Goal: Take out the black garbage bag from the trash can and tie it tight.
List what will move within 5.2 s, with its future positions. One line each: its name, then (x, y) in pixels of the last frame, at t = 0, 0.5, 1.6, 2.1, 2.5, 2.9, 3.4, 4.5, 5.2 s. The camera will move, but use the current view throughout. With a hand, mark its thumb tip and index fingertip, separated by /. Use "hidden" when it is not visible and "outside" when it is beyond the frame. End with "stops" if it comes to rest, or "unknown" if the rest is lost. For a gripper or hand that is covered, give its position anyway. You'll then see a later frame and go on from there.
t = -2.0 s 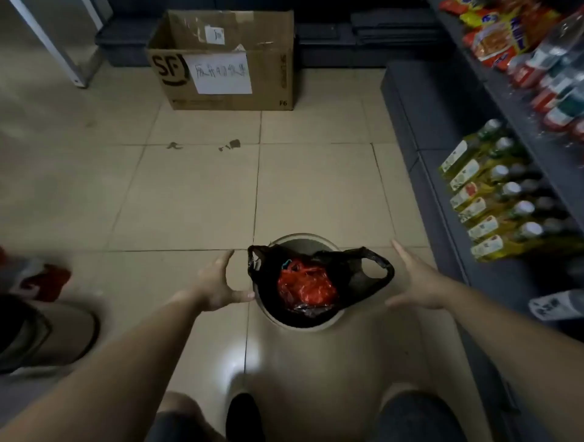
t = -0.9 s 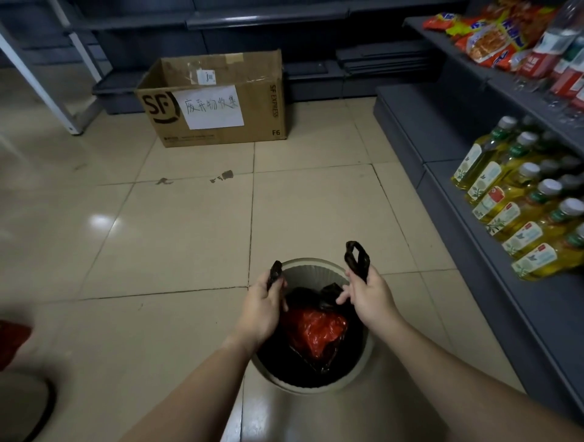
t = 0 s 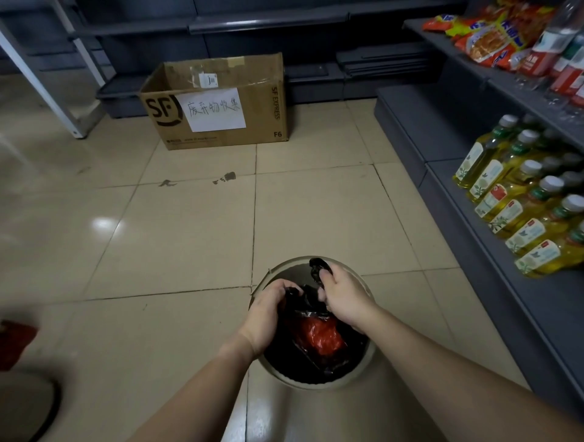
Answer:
black garbage bag: (315, 337) (314, 344) (313, 341) (308, 345) (309, 344) (307, 347) (300, 336) (303, 334) (307, 331)
left hand: (288, 293)/(304, 295) (309, 296)/(291, 274) (308, 307)/(301, 301) (304, 303)/(297, 303) (300, 291)/(299, 299) (302, 295)/(306, 306) (292, 266)/(293, 271) (301, 284)/(295, 288) (287, 271)/(284, 273)
right hand: (320, 272)/(316, 282) (310, 292)/(291, 278) (301, 281)/(304, 283) (306, 304)/(301, 291) (307, 301)/(307, 289) (307, 308)/(311, 304) (323, 335)/(325, 337) (320, 345)/(314, 345) (330, 357)/(326, 353)

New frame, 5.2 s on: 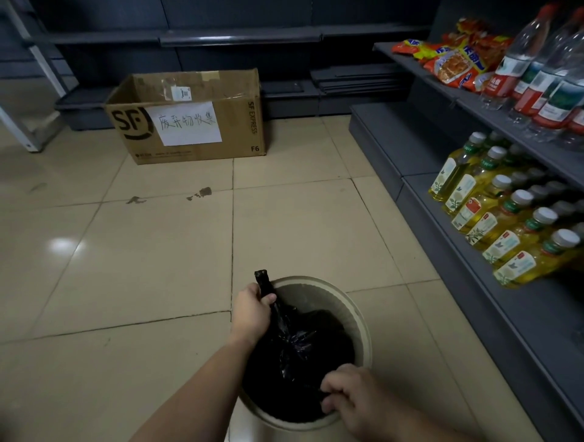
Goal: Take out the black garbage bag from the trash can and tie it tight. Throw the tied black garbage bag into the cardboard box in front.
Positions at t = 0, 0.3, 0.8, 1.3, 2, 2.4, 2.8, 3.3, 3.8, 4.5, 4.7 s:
black garbage bag: (297, 363) (302, 363) (302, 380) (298, 384) (289, 375) (292, 358) (261, 274) hidden hidden outside outside
left hand: (271, 295)/(268, 298) (272, 297)/(269, 299) (308, 349)/(297, 343) (291, 350)/(289, 355) (235, 358)/(231, 324) (239, 362)/(230, 325) (204, 258)/(196, 262) unknown
right hand: (324, 393)/(320, 389) (335, 402)/(338, 412) (298, 317)/(303, 322) (282, 350)/(286, 354) (290, 351)/(290, 349) (299, 328)/(287, 316) (268, 199)/(251, 177) unknown

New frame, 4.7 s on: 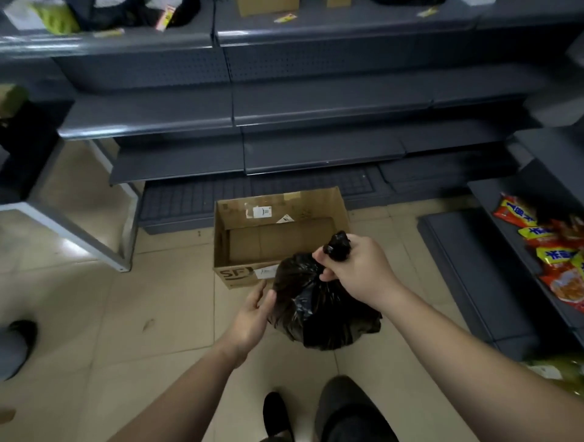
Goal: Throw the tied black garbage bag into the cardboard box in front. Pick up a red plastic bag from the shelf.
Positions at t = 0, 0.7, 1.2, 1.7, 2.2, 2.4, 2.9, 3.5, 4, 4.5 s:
black garbage bag: (321, 305) (284, 194) (284, 226) (285, 229) (305, 228) (305, 228) hidden hidden hidden hidden
left hand: (274, 289)/(263, 278) (272, 190)/(266, 196) (276, 226)/(272, 228) (281, 224)/(278, 226) (321, 166)/(319, 172) (390, 137)/(388, 140) outside unknown
right hand: (315, 251)/(321, 257) (285, 176)/(288, 179) (285, 214)/(287, 215) (284, 220)/(287, 221) (343, 172)/(349, 171) (413, 160)/(425, 160) outside unknown

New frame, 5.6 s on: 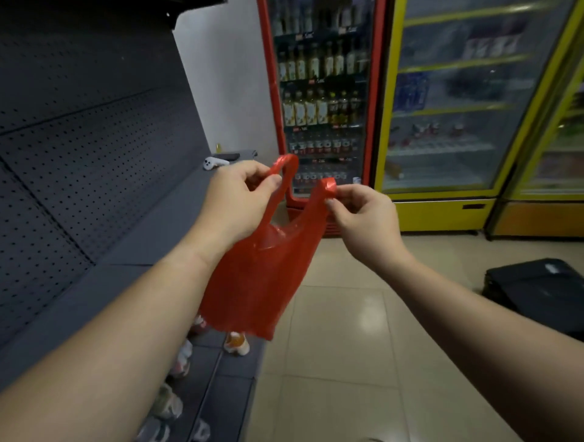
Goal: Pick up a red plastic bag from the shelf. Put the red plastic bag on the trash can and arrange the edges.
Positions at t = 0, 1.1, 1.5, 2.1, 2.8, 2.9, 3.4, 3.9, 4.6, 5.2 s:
red plastic bag: (263, 272) outside outside outside outside outside outside outside outside outside
left hand: (278, 174)/(282, 183) (361, 428)/(362, 427) outside outside outside outside outside outside outside outside
right hand: (329, 199)/(325, 195) (427, 441)/(422, 438) outside outside outside outside outside outside outside outside

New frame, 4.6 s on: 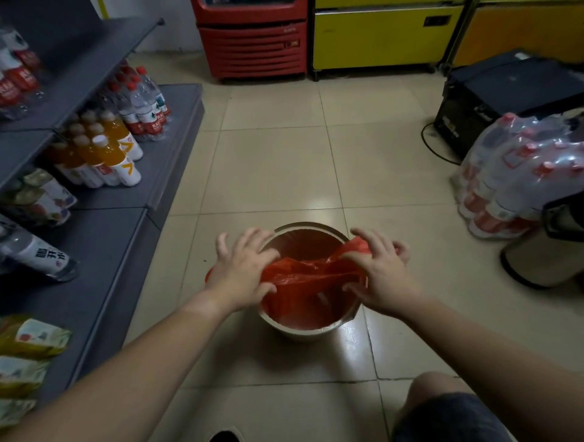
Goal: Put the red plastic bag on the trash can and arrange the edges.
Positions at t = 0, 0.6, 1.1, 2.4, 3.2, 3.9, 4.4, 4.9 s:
red plastic bag: (308, 284) (313, 304) (313, 312) (307, 303) (306, 300) (309, 307) (312, 301) (314, 295)
left hand: (275, 288)/(278, 255) (252, 330)/(257, 327) (257, 360)/(253, 337) (248, 281)/(245, 290) (276, 348)/(277, 320) (268, 330)/(274, 332) (270, 324)/(267, 312) (263, 279)/(261, 280)
right hand: (349, 293)/(341, 259) (374, 317)/(371, 312) (367, 329)/(376, 323) (371, 271)/(369, 275) (359, 329)/(355, 304) (367, 316)/(364, 313) (368, 301)/(368, 291) (359, 268)/(362, 269)

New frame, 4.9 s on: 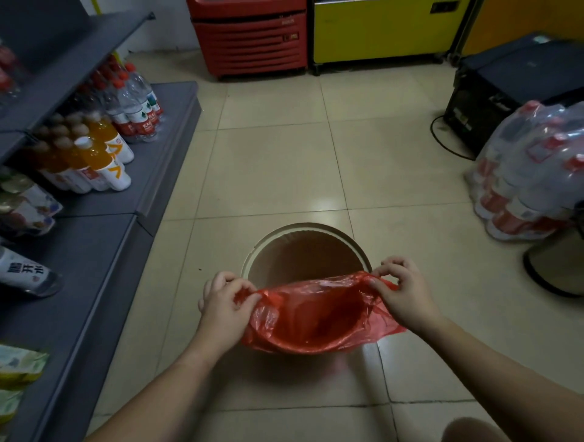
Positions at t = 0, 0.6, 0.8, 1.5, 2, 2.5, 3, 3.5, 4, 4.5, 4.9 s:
red plastic bag: (316, 314) (310, 314) (310, 331) (310, 332) (309, 348) (308, 343) (308, 340) (306, 343) (303, 343) (297, 322) (298, 322)
beige round trash can: (308, 287) (308, 300) (308, 316) (310, 322) (310, 347) (309, 341) (309, 342) (307, 344) (304, 341) (298, 321) (300, 322)
left hand: (257, 296)/(255, 298) (239, 274)/(238, 281) (240, 282)/(238, 277) (260, 274)/(256, 283) (254, 273)/(254, 286) (267, 281)/(262, 282) (263, 266)/(262, 274) (258, 266)/(254, 272) (235, 321)/(235, 328) (218, 304)/(227, 309) (224, 302)/(227, 304)
right hand: (367, 282)/(371, 283) (372, 263)/(370, 269) (373, 280)/(372, 276) (358, 270)/(359, 276) (356, 271)/(357, 280) (341, 272)/(343, 275) (340, 260)/(346, 271) (343, 262)/(343, 267) (366, 310)/(372, 315) (373, 293)/(369, 303) (373, 293)/(367, 306)

